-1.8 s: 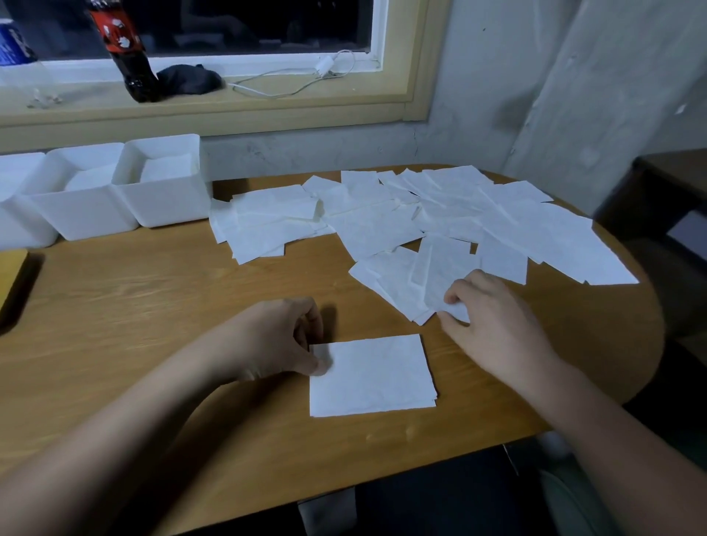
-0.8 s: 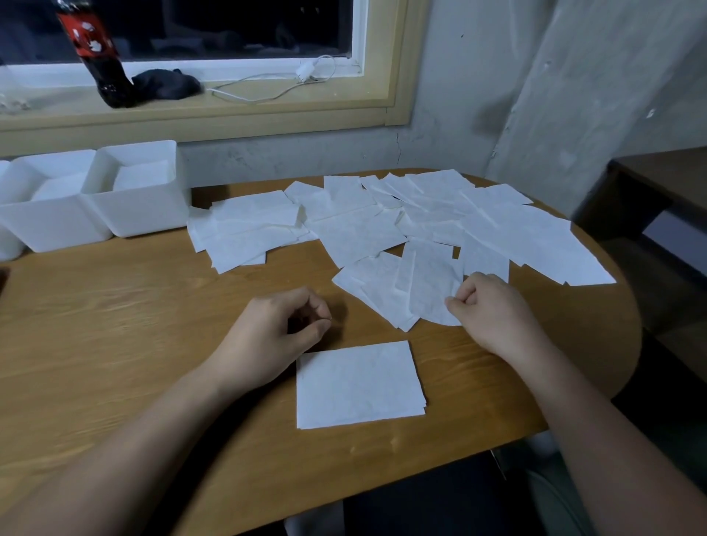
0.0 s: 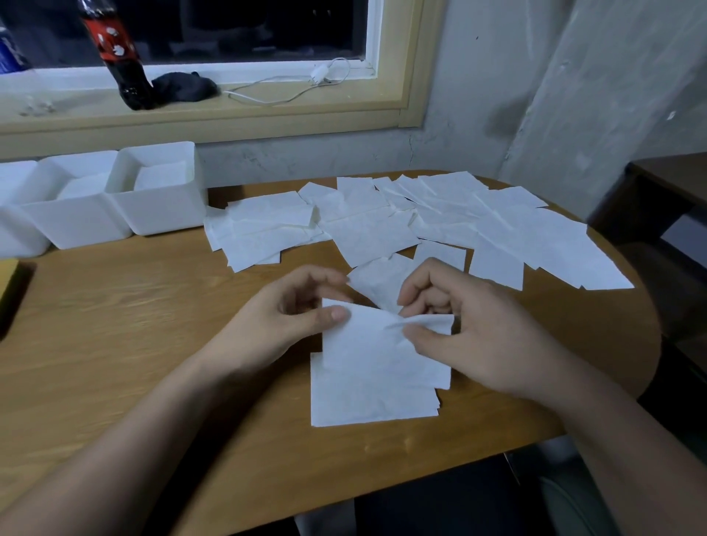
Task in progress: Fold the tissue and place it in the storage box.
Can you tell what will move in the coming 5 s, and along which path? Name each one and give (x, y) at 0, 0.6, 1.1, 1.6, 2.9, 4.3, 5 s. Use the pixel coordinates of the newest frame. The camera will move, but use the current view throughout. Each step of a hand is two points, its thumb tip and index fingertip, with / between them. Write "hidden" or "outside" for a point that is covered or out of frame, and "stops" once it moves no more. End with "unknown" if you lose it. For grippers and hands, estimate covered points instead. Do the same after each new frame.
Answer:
white tissue: (384, 345) (372, 375) (372, 381) (375, 383) (375, 383) hidden hidden
white tissue: (440, 255) (440, 255) (440, 255) (440, 255) (438, 268) (372, 376) (375, 383)
left hand: (341, 314)/(345, 292) (330, 361)/(323, 348) (334, 370)/(318, 350) (336, 369)/(316, 349) (331, 317)/(319, 324) (340, 362)/(329, 348) (343, 355)/(320, 338)
right hand: (411, 330)/(411, 309) (409, 345)/(416, 327) (408, 353)/(420, 322) (433, 320)/(434, 303) (456, 290)/(457, 296) (417, 376)/(424, 354) (421, 333)/(431, 327)

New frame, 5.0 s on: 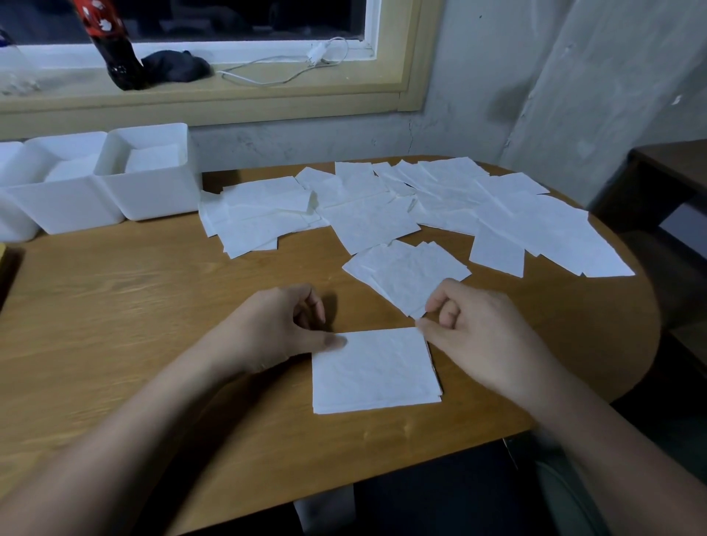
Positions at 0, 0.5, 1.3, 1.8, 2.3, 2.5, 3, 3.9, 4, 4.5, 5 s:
white tissue: (409, 277) (401, 268) (372, 286) (376, 282) (370, 308) (373, 340) (374, 366) stops
white tissue: hidden hidden hidden hidden hidden (409, 282) (409, 282) (404, 288) (405, 288) (409, 263) (378, 280)
left hand: (342, 341)/(318, 325) (326, 302)/(310, 309) (328, 293)/(323, 293) (339, 305)/(332, 268) (340, 297)/(329, 300) (351, 321)/(337, 316) (347, 342)/(330, 324) (336, 316)/(320, 313) (336, 316)/(321, 314) (331, 299)/(322, 287) (337, 300)/(331, 295)
right hand: (422, 320)/(431, 314) (396, 291)/(411, 293) (412, 289)/(417, 293) (400, 279)/(401, 286) (417, 271)/(401, 292) (414, 334)/(415, 331) (416, 372)/(425, 344) (420, 268)/(430, 264) (421, 268)/(428, 263) (427, 230)/(436, 229) (411, 249)/(422, 248)

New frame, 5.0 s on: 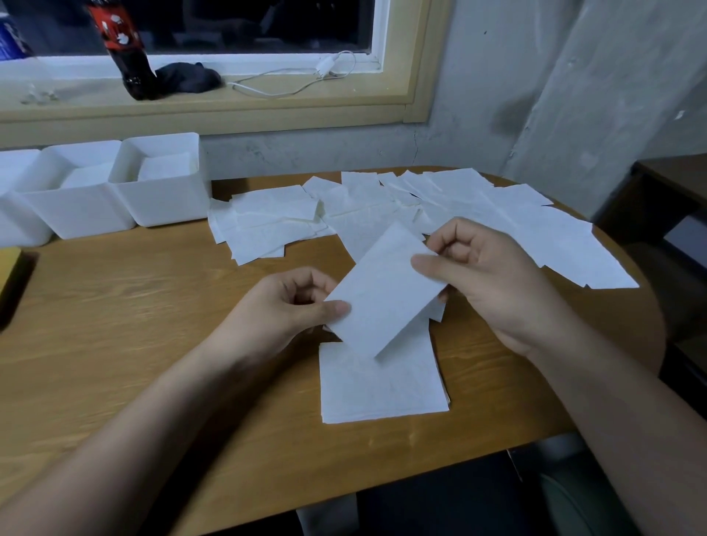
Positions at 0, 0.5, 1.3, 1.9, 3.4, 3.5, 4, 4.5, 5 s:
white tissue: (386, 290) (387, 366) (384, 382) (384, 382) (384, 382) (384, 382) hidden hidden hidden
white tissue: (375, 274) (375, 274) (375, 274) (399, 281) (376, 311) (382, 318) (386, 373) (383, 379) (382, 380)
white tissue: (363, 310) (363, 310) (363, 310) (363, 310) (363, 310) (363, 310) (363, 310) (363, 310) (380, 313)
left hand: (344, 309)/(337, 303) (348, 343)/(337, 341) (338, 340)/(322, 331) (333, 309)/(324, 307) (340, 297)/(338, 303) (343, 302)/(335, 307) (351, 365)/(331, 357) (344, 376)/(321, 353) (323, 302)/(315, 299)
right hand: (418, 259)/(429, 259) (432, 358)/(441, 356) (443, 330)/(449, 327) (440, 303)/(447, 306) (422, 317)/(427, 321) (431, 311)/(442, 327) (434, 357)/(439, 360) (425, 364)/(435, 342) (415, 313)/(425, 302)

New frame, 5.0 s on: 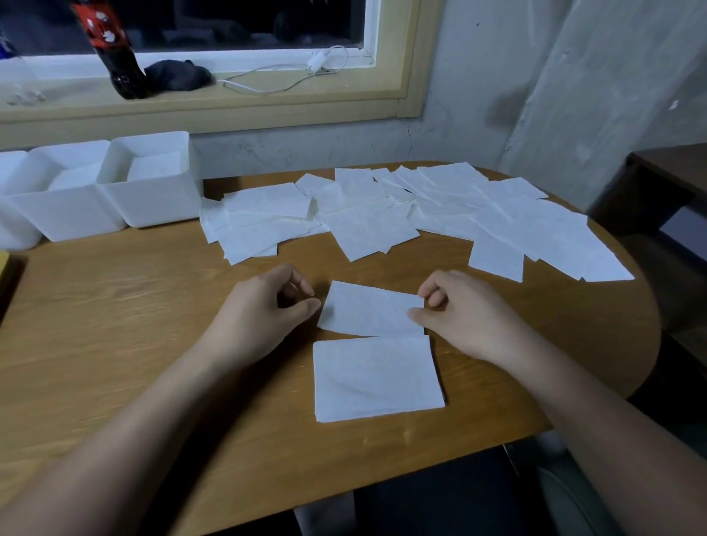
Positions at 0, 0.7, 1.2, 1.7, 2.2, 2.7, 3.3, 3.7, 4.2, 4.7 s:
stack of white tissues: (377, 378) (377, 378) (377, 378) (377, 378) (377, 378) (375, 376) (364, 349) (375, 322) (378, 309) (364, 290)
white tissue: (371, 311) (368, 302) (386, 341) (380, 372) (378, 374) (378, 375) hidden hidden hidden hidden
left hand: (316, 300)/(308, 297) (323, 301)/(308, 264) (329, 332)/(333, 309) (333, 353)/(332, 328) (325, 341)/(317, 322) (349, 361)/(331, 344) (342, 338)/(339, 311) (349, 339)/(338, 303) (351, 331)/(347, 299) (337, 305)/(323, 300)
right hand: (410, 309)/(420, 298) (398, 290)/(398, 277) (416, 303)/(416, 275) (419, 343)/(421, 318) (432, 330)/(435, 310) (400, 369)/(412, 341) (406, 337)/(402, 302) (411, 335)/(411, 311) (399, 332)/(395, 298) (404, 303)/(401, 290)

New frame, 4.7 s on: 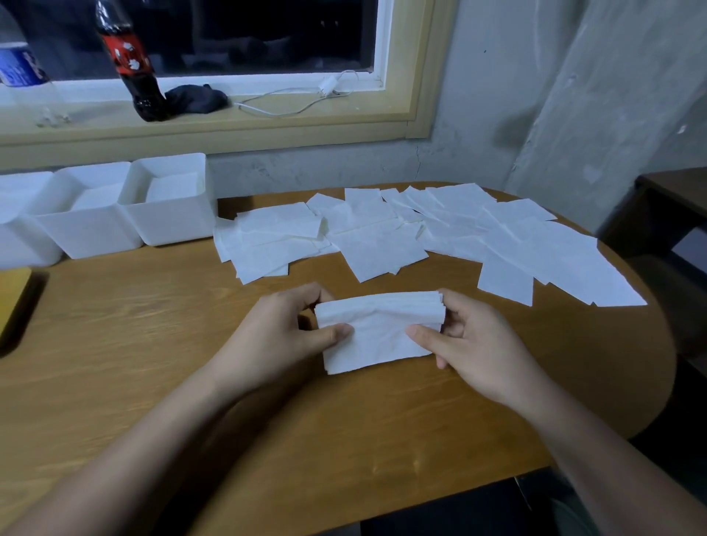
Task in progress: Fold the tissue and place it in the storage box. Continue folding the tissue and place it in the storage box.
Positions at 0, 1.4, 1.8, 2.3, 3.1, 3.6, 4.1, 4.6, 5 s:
stack of white tissues: (380, 329) (68, 129) (43, 157) (56, 172) (70, 191) (75, 178) (81, 161) hidden hidden
left hand: (348, 329)/(334, 324) (86, 143)/(80, 157) (68, 173)/(49, 178) (76, 188)/(49, 177) (91, 219)/(105, 193) (135, 158)/(133, 144) (313, 204)/(314, 201) (478, 298)/(481, 275) (527, 325)/(514, 290)
right hand: (414, 328)/(411, 315) (141, 137)/(151, 140) (106, 160)/(111, 165) (106, 165)/(110, 147) (109, 203)/(127, 209) (162, 176)/(160, 165) (349, 211)/(342, 197) (502, 299)/(498, 285) (555, 302)/(561, 283)

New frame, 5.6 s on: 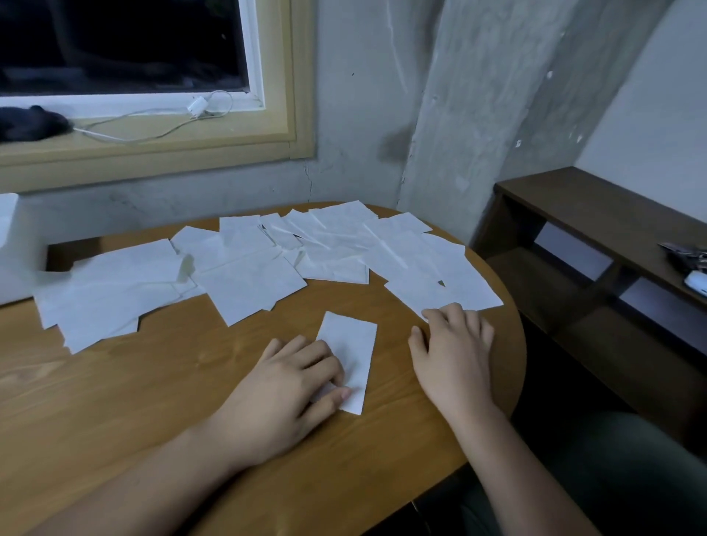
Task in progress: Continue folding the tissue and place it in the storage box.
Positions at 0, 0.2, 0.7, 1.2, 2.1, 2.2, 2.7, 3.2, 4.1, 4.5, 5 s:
white tissue: (346, 356) (344, 375) (343, 397) (339, 400) (281, 439) (274, 443) hidden hidden hidden hidden hidden
white tissue: (422, 296) (418, 316) (397, 344) (396, 344) (323, 400) (320, 405) (320, 403) (322, 413) (316, 429) stops
white tissue: (473, 285) (473, 285) (473, 285) (473, 285) (473, 285) (473, 285) (473, 285) (473, 285) (448, 297) (386, 313) (330, 388)
left hand: (347, 384)/(336, 388) (337, 402)/(342, 404) (320, 422)/(314, 429) (319, 415)/(321, 408) (298, 371)/(298, 341) (298, 374)/(297, 347) (297, 377)/(289, 355) (296, 386)/(290, 359) (297, 384)/(295, 358) (294, 379)/(293, 356) (287, 358)/(287, 357)
right hand: (420, 328)/(428, 318) (414, 352)/(418, 341) (417, 337)/(423, 322) (415, 339)/(423, 334) (354, 371)/(357, 341) (360, 365)/(366, 344) (370, 369)/(377, 345) (370, 379)/(378, 351) (450, 326)/(456, 314) (417, 341)/(418, 346) (372, 365)/(369, 374)

